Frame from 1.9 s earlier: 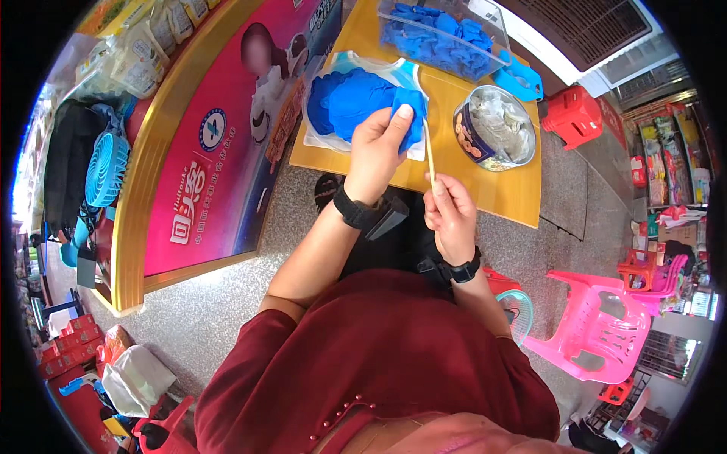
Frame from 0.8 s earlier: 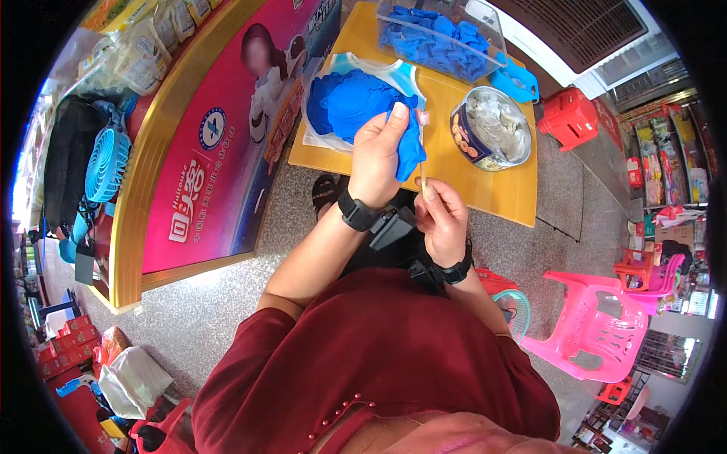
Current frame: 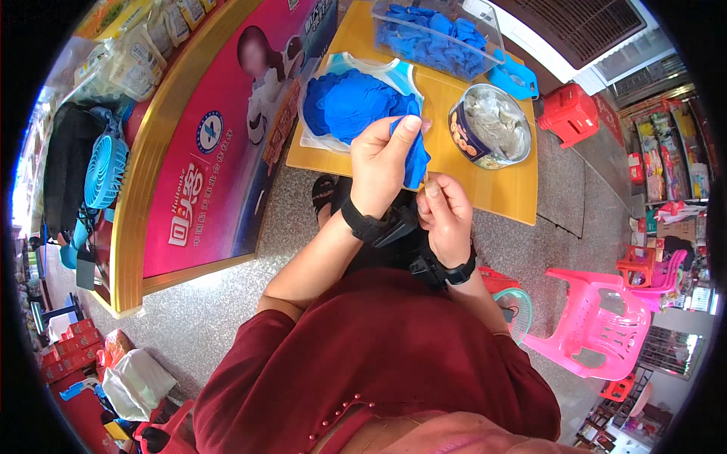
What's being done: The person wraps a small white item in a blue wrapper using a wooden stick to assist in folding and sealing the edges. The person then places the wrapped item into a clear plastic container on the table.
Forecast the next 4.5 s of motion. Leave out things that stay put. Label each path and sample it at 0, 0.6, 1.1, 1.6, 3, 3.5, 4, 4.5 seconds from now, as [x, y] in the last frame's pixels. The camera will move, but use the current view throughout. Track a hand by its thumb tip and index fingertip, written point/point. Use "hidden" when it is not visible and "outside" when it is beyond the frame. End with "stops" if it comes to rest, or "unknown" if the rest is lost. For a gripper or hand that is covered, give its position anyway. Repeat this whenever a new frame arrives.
blue fabric wrapper: [417, 155] [421, 148] [420, 145] [421, 152] [423, 113] [430, 119] [409, 125] [409, 130]
thin wooden stick: [427, 177] [438, 173] [429, 175] [443, 166] [436, 149] [447, 150] [429, 160] [436, 158]
left hand: [415, 121]/[425, 130] [429, 130]/[432, 143] [424, 124]/[433, 139] [436, 135]/[443, 144] [416, 125]/[418, 134] [425, 136]/[419, 148] [423, 124]/[429, 135] [423, 121]/[424, 127]
right hand: [434, 186]/[424, 181] [445, 187]/[442, 177] [439, 180]/[427, 177] [447, 175]/[446, 164] [447, 173]/[444, 164] [455, 169]/[450, 162] [436, 172]/[431, 164] [445, 175]/[439, 168]

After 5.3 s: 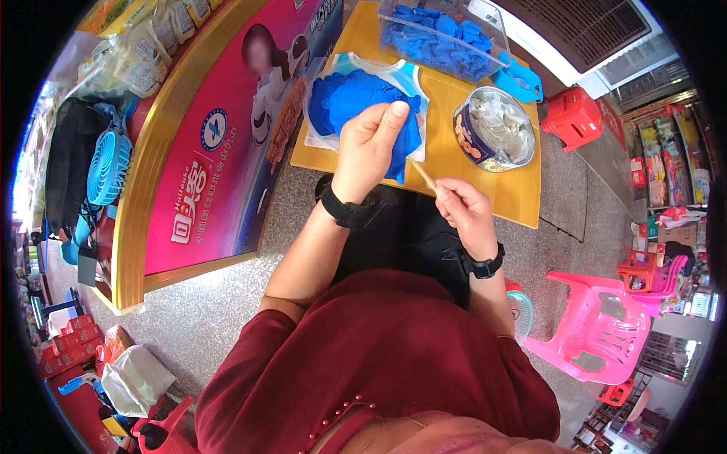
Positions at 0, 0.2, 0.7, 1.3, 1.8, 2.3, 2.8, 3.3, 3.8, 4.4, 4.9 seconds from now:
blue fabric wrapper: [404, 143] [414, 147] [420, 140] [429, 140] [438, 152] [429, 144] [402, 120] [410, 132] [423, 139] [430, 133] [416, 157]
thin wooden stick: [423, 174] [430, 174] [436, 167] [452, 129] [491, 142] [468, 138] [437, 153] [431, 164] [440, 164] [446, 161] [435, 177]
left hand: [404, 105]/[414, 122] [429, 127]/[421, 138] [418, 115]/[419, 127] [418, 121]/[420, 124] [404, 108]/[409, 109] [420, 120]/[425, 130] [387, 100]/[395, 112] [404, 110]/[409, 120] [425, 127]/[427, 132] [422, 119]/[427, 120] [423, 121]/[426, 123]
right hand: [441, 191]/[432, 187] [445, 193]/[437, 186] [446, 182]/[438, 177] [439, 157]/[434, 157] [460, 160]/[460, 164] [455, 158]/[448, 164] [457, 181]/[446, 181] [448, 185]/[443, 183] [448, 182]/[439, 184] [455, 179]/[437, 185] [444, 187]/[428, 196]

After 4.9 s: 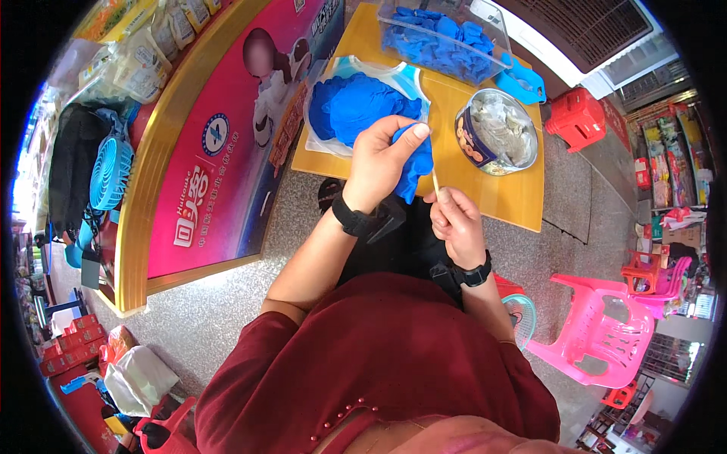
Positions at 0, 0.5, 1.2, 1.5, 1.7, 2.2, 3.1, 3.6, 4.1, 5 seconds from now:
blue fabric wrapper: [416, 162] [423, 163] [437, 144] [421, 164] [423, 163] [423, 156] [391, 134] [413, 158] [444, 134] [426, 139]
thin wooden stick: [435, 182] [419, 186] [449, 177] [434, 180] [432, 181] [429, 182] [429, 151] hidden hidden [485, 184]
left hand: [422, 126]/[425, 127] [436, 148]/[438, 140] [435, 154]/[430, 158] [425, 131]/[421, 147] [420, 128]/[427, 145] [420, 122]/[422, 136] [370, 101]/[388, 104] [409, 130]/[418, 121] [446, 149]/[438, 136] [416, 138]/[416, 134]
right hand: [445, 192]/[428, 201] [436, 201]/[422, 213] [453, 182]/[437, 187] [435, 187]/[426, 189] [434, 187]/[422, 191] [437, 188]/[420, 195] [450, 177]/[446, 174] [442, 160]/[433, 143] [449, 156]/[447, 159] [508, 131]/[506, 121]

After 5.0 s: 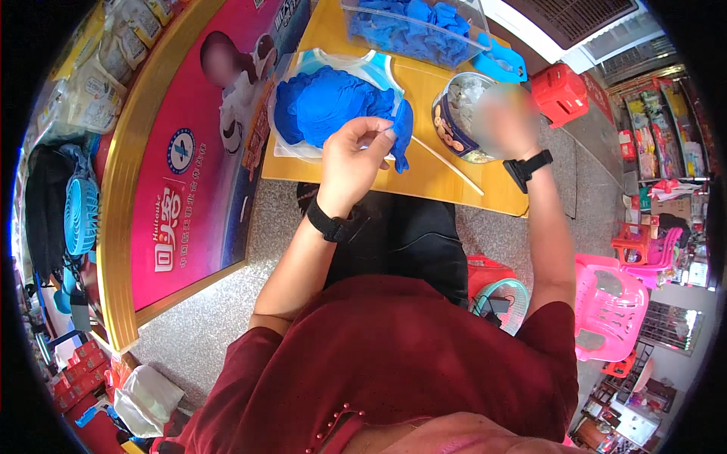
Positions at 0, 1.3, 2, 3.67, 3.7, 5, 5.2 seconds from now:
blue fabric wrapper: [401, 134] [410, 126] [411, 131] [411, 130] [412, 130] [417, 133] [422, 138]
small white sachet: hidden [414, 171] [423, 179] [419, 176] [420, 176] [428, 172] [433, 173]
left hand: [390, 134]/[390, 129] [401, 143]/[404, 133] [411, 150]/[412, 145] [409, 151]/[410, 143] [409, 151]/[410, 143] [419, 154]/[422, 150] [419, 154]/[420, 150]
right hand: [488, 115]/[486, 104] [415, 150]/[415, 141] [433, 153]/[422, 148] [423, 160]/[423, 155] [426, 160]/[423, 155] [435, 158]/[435, 143] [435, 158]/[438, 150]

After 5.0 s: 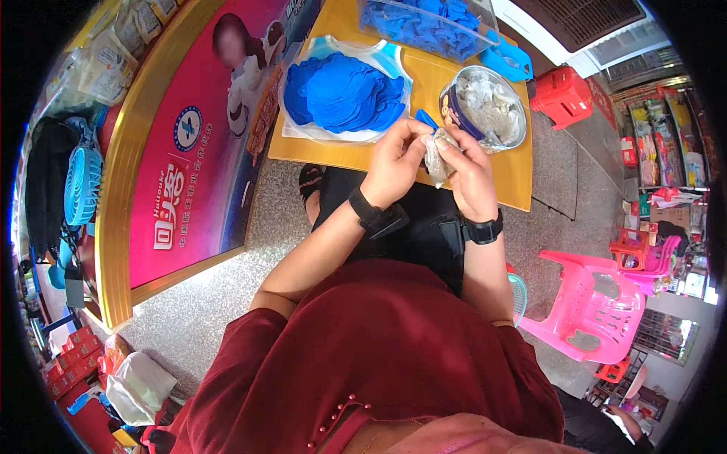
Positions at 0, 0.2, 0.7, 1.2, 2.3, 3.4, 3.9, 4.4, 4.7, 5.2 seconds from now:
blue fabric wrapper: [426, 119] [431, 125] [427, 119] [433, 126] [432, 156] [429, 134] [439, 132] [437, 123] [438, 131] [425, 137]
small white sachet: [435, 158] [440, 160] [434, 160] [436, 165] [452, 159] [442, 155] [441, 160] [440, 151] [436, 157] [427, 145]
right hand: [443, 144]/[443, 131] [442, 145]/[446, 138] [446, 144]/[444, 134] [438, 139]/[444, 131] [438, 164]/[445, 143] [459, 146]/[458, 134] [448, 147]/[448, 144] [463, 140]/[455, 133] [448, 146]/[446, 144] [438, 155]/[443, 136]

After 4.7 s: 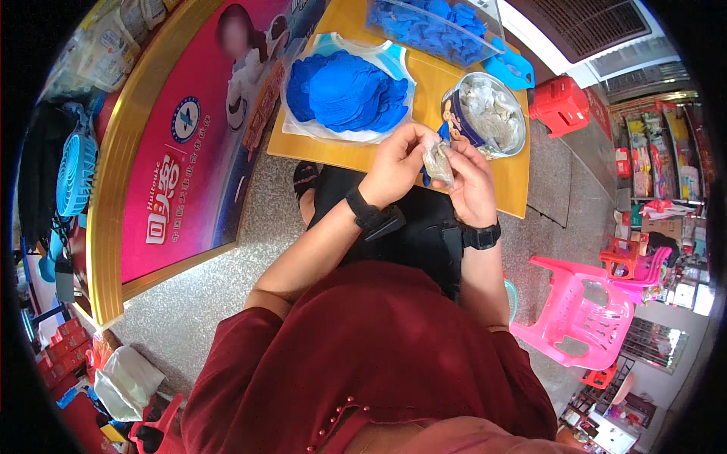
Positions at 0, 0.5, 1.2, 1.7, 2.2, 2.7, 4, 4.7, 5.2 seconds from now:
blue fabric wrapper: [441, 135] [427, 140] [429, 139] [433, 150] [439, 129] [437, 126] [434, 127] [437, 130] [440, 118]
small white sachet: [437, 161] [428, 148] [440, 153] [444, 155] [443, 162] [444, 160] [452, 143] [453, 147] [430, 151]
right hand: [450, 151]/[447, 149] [440, 159]/[445, 141] [439, 163]/[444, 151] [447, 153]/[448, 148] [446, 155]/[450, 152] [449, 148]/[446, 141] [447, 149]/[459, 135] [444, 146]/[453, 139] [447, 145]/[452, 132]

